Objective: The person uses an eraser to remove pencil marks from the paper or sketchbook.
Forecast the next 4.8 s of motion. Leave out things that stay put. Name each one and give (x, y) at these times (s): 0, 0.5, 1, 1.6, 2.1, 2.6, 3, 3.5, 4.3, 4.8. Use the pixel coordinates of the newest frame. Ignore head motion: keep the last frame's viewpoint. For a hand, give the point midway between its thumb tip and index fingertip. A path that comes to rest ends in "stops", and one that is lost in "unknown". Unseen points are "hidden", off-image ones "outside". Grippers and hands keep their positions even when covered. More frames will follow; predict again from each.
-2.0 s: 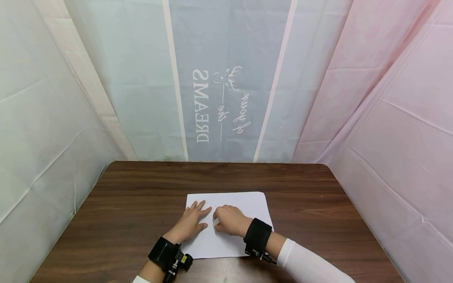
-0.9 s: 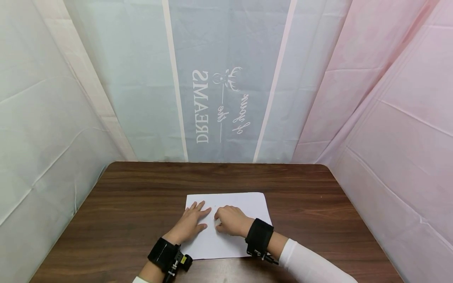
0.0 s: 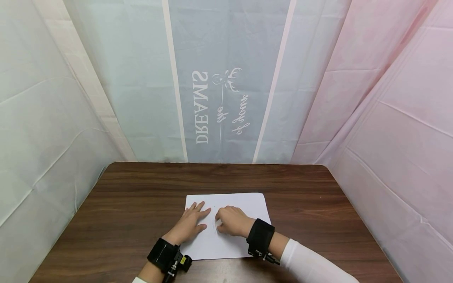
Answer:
white eraser: (219, 222) (220, 223) (221, 223) (222, 222) (223, 222) (224, 222) (226, 223) stops
right hand: (221, 227) (221, 227) (223, 227) (224, 227) (225, 227) (226, 228) (227, 228) stops

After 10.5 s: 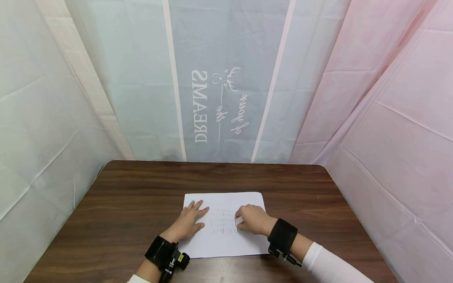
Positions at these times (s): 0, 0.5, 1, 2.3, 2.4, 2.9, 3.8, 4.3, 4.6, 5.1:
white eraser: (239, 220) (241, 220) (241, 220) (242, 220) (238, 220) (222, 223) (211, 228) stops
right hand: (241, 225) (243, 225) (244, 225) (241, 226) (237, 226) (220, 228) (210, 233) stops

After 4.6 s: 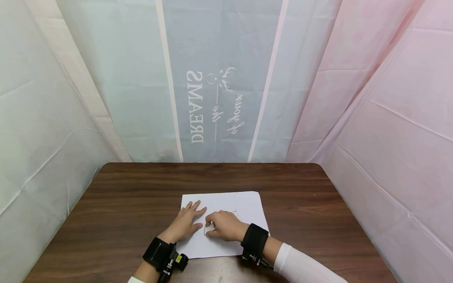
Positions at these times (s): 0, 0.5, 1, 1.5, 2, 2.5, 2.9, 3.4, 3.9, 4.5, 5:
white eraser: (210, 228) (211, 228) (212, 229) (213, 229) (214, 229) (216, 229) (217, 229) (219, 229) (221, 229) (223, 229) (226, 229)
right hand: (209, 234) (211, 235) (212, 235) (213, 236) (215, 236) (217, 236) (218, 236) (221, 236) (222, 236) (225, 236) (227, 236)

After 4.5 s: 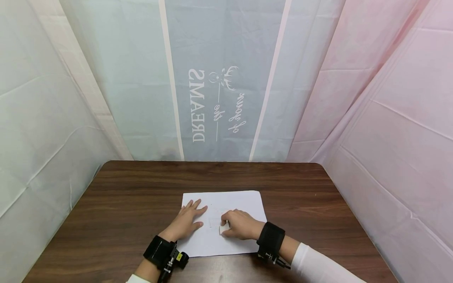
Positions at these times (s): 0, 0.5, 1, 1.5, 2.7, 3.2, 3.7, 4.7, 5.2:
white eraser: (224, 228) (226, 228) (228, 228) (230, 228) (234, 227) (236, 227) (240, 227) (244, 226) (244, 225)
right hand: (226, 235) (228, 235) (230, 235) (232, 235) (236, 234) (238, 234) (241, 233) (246, 233) (246, 233)

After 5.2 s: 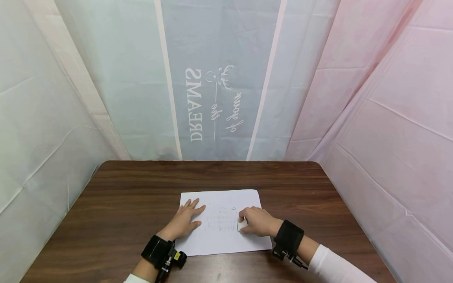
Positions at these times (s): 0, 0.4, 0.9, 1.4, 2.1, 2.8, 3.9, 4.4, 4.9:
white eraser: (242, 224) (240, 222) (220, 208) (211, 205) (214, 206) (222, 206) (230, 206) (238, 206) (242, 206)
right hand: (244, 232) (241, 229) (219, 214) (210, 210) (214, 210) (221, 211) (232, 213) (239, 211) (243, 210)

